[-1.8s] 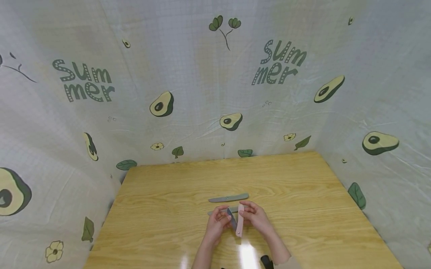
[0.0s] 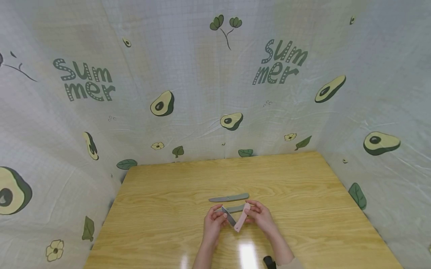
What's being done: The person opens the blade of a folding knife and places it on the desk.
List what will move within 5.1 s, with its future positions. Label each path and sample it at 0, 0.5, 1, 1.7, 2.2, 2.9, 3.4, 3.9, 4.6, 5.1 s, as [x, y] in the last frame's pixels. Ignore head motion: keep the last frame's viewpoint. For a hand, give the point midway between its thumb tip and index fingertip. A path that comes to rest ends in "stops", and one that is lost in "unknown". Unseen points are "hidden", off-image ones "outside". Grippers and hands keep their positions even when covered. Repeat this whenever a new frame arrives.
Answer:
folding knife with pink handle: [238, 223] [237, 223] [238, 222] [237, 220] [237, 218] [237, 214] [237, 212] [236, 212] [235, 216] [233, 221]
left hand: [225, 213] [223, 213] [222, 213] [220, 213] [219, 214] [218, 214] [218, 215] [217, 216] [214, 220] [211, 226]
right hand: [248, 208] [249, 209] [251, 208] [254, 209] [257, 210] [258, 210] [259, 210] [259, 210] [258, 214] [257, 224]

